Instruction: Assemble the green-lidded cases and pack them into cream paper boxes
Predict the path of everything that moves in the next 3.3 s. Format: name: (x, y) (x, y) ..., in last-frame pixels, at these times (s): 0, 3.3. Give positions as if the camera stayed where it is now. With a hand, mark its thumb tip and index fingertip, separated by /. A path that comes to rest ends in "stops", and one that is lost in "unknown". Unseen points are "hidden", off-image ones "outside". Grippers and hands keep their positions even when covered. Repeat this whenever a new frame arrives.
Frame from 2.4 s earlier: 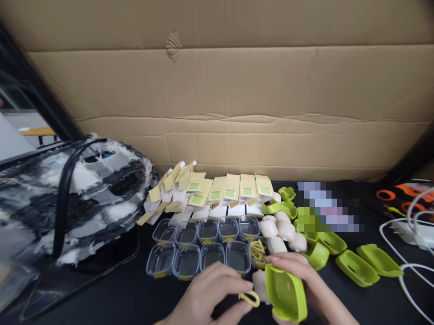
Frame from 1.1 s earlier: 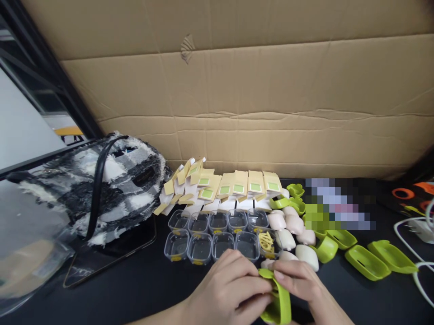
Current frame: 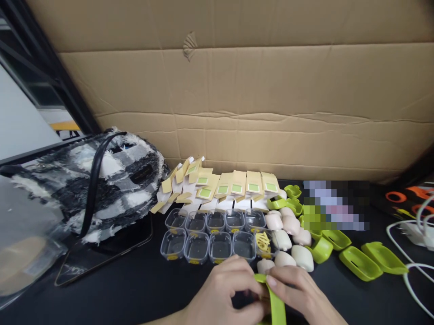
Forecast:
green plastic lid: (273, 302) (259, 294)
left hand: (263, 299)/(269, 309) (262, 294)/(270, 286)
right hand: (275, 309)/(264, 280) (302, 274)/(278, 277)

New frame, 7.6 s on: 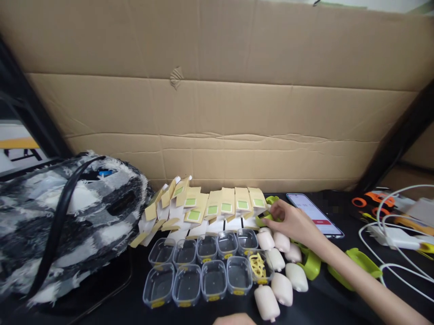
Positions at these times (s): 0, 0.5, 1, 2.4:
green plastic lid: (267, 218) (273, 217) (279, 269) (258, 312)
right hand: (265, 218)/(271, 214) (269, 222)/(274, 218) (276, 290)/(265, 248) outside/(248, 288)

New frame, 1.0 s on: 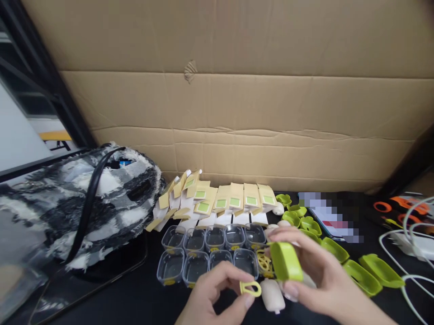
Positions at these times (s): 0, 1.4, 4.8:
green plastic lid: (286, 263) (262, 299) (297, 188)
left hand: (250, 294)/(250, 284) (256, 305)/(266, 301) unknown
right hand: (281, 281)/(273, 242) outside/(254, 277) (286, 186)/(283, 182)

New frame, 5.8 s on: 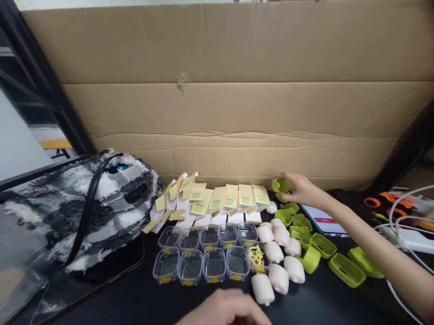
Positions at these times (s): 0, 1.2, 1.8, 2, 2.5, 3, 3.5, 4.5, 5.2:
green plastic lid: (281, 186) (300, 234) (277, 244) (278, 247) (276, 253) (274, 258) (273, 259) (284, 264) (280, 271)
yellow plastic loop: hidden (266, 249) (259, 233) (260, 232) (269, 244) (265, 256) (265, 259) hidden hidden
left hand: outside (262, 254)/(261, 252) (263, 243)/(262, 234) (262, 237)/(266, 227) (267, 250)/(273, 245) (267, 258)/(270, 258) (261, 261)/(268, 267) (290, 265)/(289, 259) (294, 272)/(284, 269)
right hand: (275, 189)/(272, 181) (293, 243)/(294, 220) (277, 256)/(274, 233) (274, 254)/(274, 233) (275, 268)/(272, 235) (270, 268)/(267, 243) (269, 270)/(267, 245) (279, 281)/(290, 253) (275, 280)/(277, 262)

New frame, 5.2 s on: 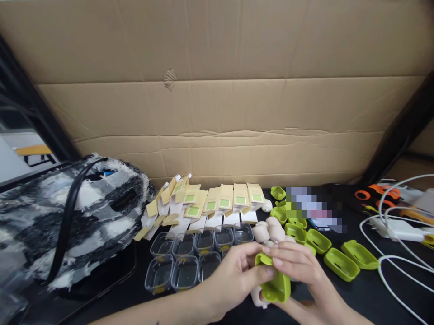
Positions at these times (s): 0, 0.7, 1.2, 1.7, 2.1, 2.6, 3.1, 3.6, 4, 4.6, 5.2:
green plastic lid: (274, 279) (287, 240) (269, 191) (268, 195) stops
green plastic lid: (307, 256) (307, 256) (307, 256) (307, 256) (310, 256) (309, 258) (288, 243) (277, 240) (272, 240) (270, 250) (269, 255)
yellow plastic loop: hidden hidden hidden hidden hidden hidden (256, 242) (259, 236) (262, 245) (262, 249) (261, 254)
left hand: (290, 276)/(280, 271) (273, 250)/(269, 234) (246, 246)/(250, 247) (256, 260)/(257, 259) (254, 259)/(258, 261) (254, 258)/(257, 263) (260, 237)/(264, 239) (263, 244)/(262, 237) (263, 251)/(265, 247) (263, 253)/(267, 251) (263, 258)/(267, 263)
right hand: (271, 284)/(273, 266) (280, 243)/(285, 219) (262, 189)/(261, 182) (274, 201)/(271, 197) (302, 261)/(299, 244) (310, 261)/(306, 252) (295, 254)/(274, 229) (283, 255)/(266, 225) (276, 255)/(266, 228) (275, 263)/(261, 236) (271, 271)/(258, 240)

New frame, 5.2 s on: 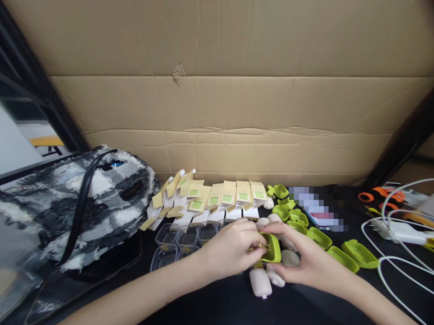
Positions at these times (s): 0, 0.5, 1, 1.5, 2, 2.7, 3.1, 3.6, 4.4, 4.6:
green plastic lid: (271, 247) (272, 244) (278, 239) (275, 241) (272, 251) (305, 262) (318, 266) (321, 270) stops
yellow plastic loop: (262, 246) (267, 241) (273, 234) hidden hidden hidden hidden hidden hidden hidden
green plastic lid: (298, 218) (298, 218) (298, 218) (298, 218) (298, 218) (298, 218) (298, 218) (295, 218) (295, 209) (300, 211)
left hand: (264, 250)/(268, 256) (270, 245)/(273, 246) (282, 240)/(287, 232) (280, 243)/(274, 231) (286, 250)/(264, 239) (251, 243)/(255, 247) (254, 247)/(256, 250) (248, 242)/(254, 248) (256, 222)/(266, 220) (257, 224)/(261, 214)
right hand: (271, 263)/(260, 233) (269, 258)/(262, 228) (279, 254)/(280, 225) (275, 257)/(275, 228) (271, 269)/(271, 237) unknown

